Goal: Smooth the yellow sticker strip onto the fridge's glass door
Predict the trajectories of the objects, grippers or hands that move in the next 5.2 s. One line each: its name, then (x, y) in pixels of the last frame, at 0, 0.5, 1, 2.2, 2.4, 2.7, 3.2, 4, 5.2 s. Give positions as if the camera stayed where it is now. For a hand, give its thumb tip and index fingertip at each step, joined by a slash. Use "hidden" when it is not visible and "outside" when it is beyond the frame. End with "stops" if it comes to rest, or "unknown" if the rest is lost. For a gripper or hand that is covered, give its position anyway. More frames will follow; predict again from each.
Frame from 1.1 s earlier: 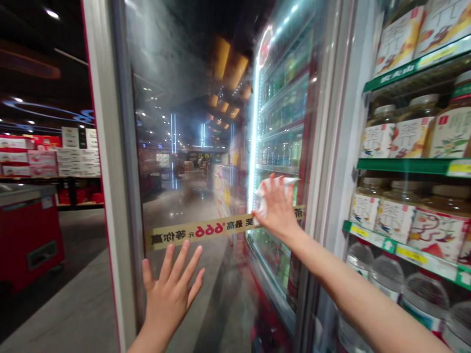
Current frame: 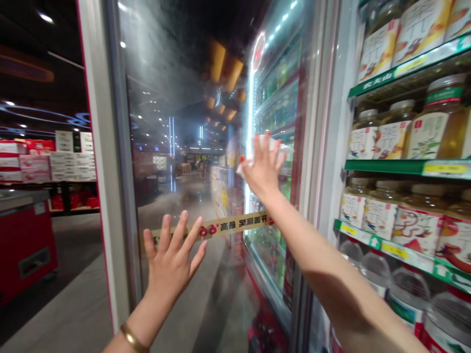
white tissue: (262, 157) (252, 161) (235, 186) (246, 110) (159, 145) (186, 101) (285, 179) (286, 262) (261, 214)
glass fridge door with yellow sticker strip: (212, 181) (211, 175) (209, 172) (226, 169) (224, 167) (229, 169) (226, 181) (217, 197) (228, 188)
left hand: (204, 242)/(200, 220) (209, 233)/(201, 210) (209, 233)/(201, 210) (224, 253)/(222, 228) (221, 252)/(221, 229) (208, 240)/(209, 218) (199, 234)/(198, 211) (205, 240)/(204, 214) (202, 243)/(198, 221)
right hand: (242, 159)/(256, 138) (234, 172)/(241, 146) (231, 197)/(226, 173) (219, 104)/(235, 89) (146, 174)/(131, 139) (158, 105)/(172, 80) (269, 179)/(281, 162) (266, 264)/(282, 249) (243, 230)/(238, 210)

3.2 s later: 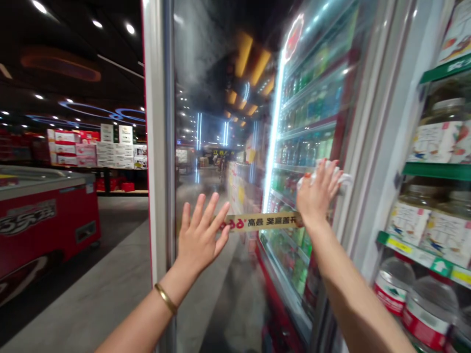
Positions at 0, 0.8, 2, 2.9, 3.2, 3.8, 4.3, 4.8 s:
white tissue: (324, 179) (316, 271) (291, 216) (264, 214) (245, 210) (242, 223) (278, 228) (277, 237)
glass fridge door with yellow sticker strip: (258, 176) (247, 193) (258, 184) (257, 185) (255, 184) (258, 181) stops
left hand: (227, 229)/(230, 206) (232, 235)/(235, 209) (229, 237)/(228, 215) (220, 250)/(211, 228) (219, 253)/(209, 233) stops
right hand: (304, 178)/(320, 160) (291, 269)/(312, 256) (269, 229)/(267, 209) (247, 234)/(238, 214) (236, 225)/(229, 203) (232, 245)/(220, 226) (259, 240)/(255, 222) (254, 247)/(256, 227)

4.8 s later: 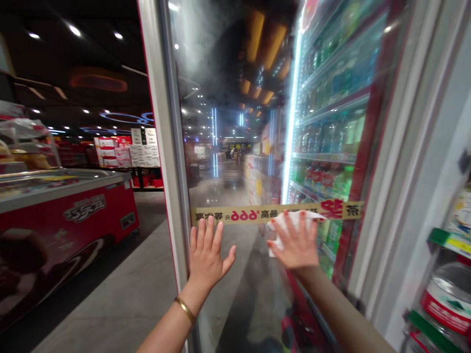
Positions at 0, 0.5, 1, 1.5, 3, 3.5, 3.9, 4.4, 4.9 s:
white tissue: (294, 228) (292, 244) (318, 242) (333, 257) (324, 315) (323, 319) (305, 297) (292, 194) (293, 166)
glass fridge door with yellow sticker strip: (274, 172) (272, 172) (268, 176) (254, 173) (267, 184) (261, 181) (257, 179) (277, 167) (280, 164)
left hand: (232, 243)/(221, 223) (231, 243)/(221, 223) (232, 243)/(221, 223) (232, 244)/(220, 225) (254, 256)/(256, 232) unknown
right hand: (269, 238)/(269, 218) (271, 251)/(268, 235) (292, 242)/(297, 221) (310, 256)/(312, 237) (287, 287)/(300, 274) (286, 282)/(295, 276) (282, 288)/(298, 272) (259, 213)/(265, 191) (259, 187)/(265, 160)

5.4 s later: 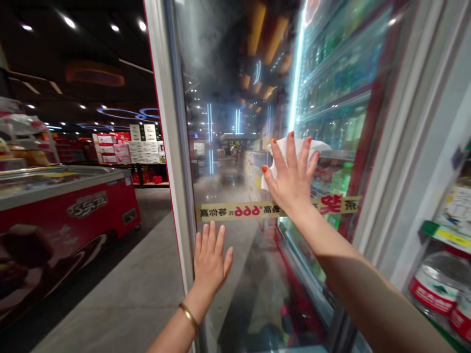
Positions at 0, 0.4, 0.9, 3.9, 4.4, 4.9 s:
white tissue: (292, 158) (274, 204) (224, 227) hidden hidden (212, 222)
glass fridge door with yellow sticker strip: (278, 167) (277, 167) (278, 169) (267, 175) (264, 175) (263, 170)
left hand: (226, 248)/(221, 232) (229, 258)/(211, 242) (248, 255)/(245, 231) unknown
right hand: (255, 181)/(259, 154) (257, 223)/(248, 205) (225, 261)/(209, 242) (301, 208)/(310, 185) (302, 209)/(308, 184) (297, 206)/(308, 184)

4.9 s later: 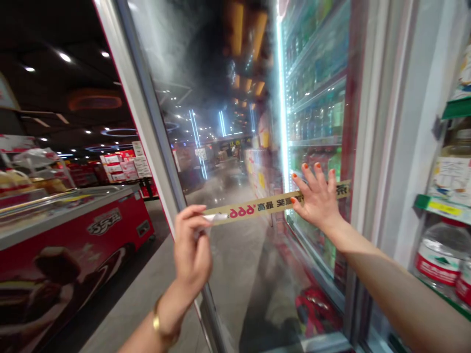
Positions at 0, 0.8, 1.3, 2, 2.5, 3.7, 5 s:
white tissue: (207, 221) (228, 199) (240, 207) (210, 167) (244, 161) (282, 133) (212, 223)
glass fridge door with yellow sticker strip: (254, 167) (267, 158) (273, 155) (269, 157) (263, 155) (260, 154) (271, 161)
left hand: (219, 230)/(213, 213) (253, 219)/(243, 194) (255, 224)/(260, 202) (237, 175)/(224, 155) (266, 181)/(263, 157) (306, 165)/(321, 141) (245, 231)/(227, 211)
right hand: (291, 196)/(295, 174) (277, 202)/(279, 181) (287, 200)/(290, 178) (294, 195)/(295, 174) (298, 204)/(303, 184) (301, 214)/(330, 190) (273, 207)/(267, 190)

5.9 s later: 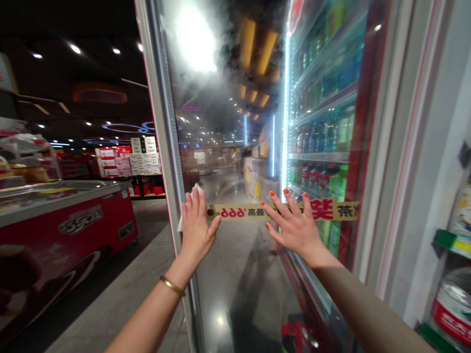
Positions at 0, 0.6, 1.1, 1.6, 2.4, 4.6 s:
white tissue: (191, 207) (222, 221) (219, 231) (218, 245) (195, 194) (272, 234)
glass fridge door with yellow sticker strip: (269, 172) (276, 173) (275, 174) (275, 177) (277, 176) (253, 170)
left hand: (224, 222)/(206, 198) (246, 248)/(242, 218) (242, 251)/(238, 225) (242, 264)/(237, 240) (228, 217)/(212, 189) (288, 224)/(278, 198)
right hand: (267, 222)/(261, 203) (267, 223)/(262, 204) (267, 223)/(263, 204) (268, 224)/(264, 204) (268, 224)/(265, 205) (304, 224)/(322, 200)

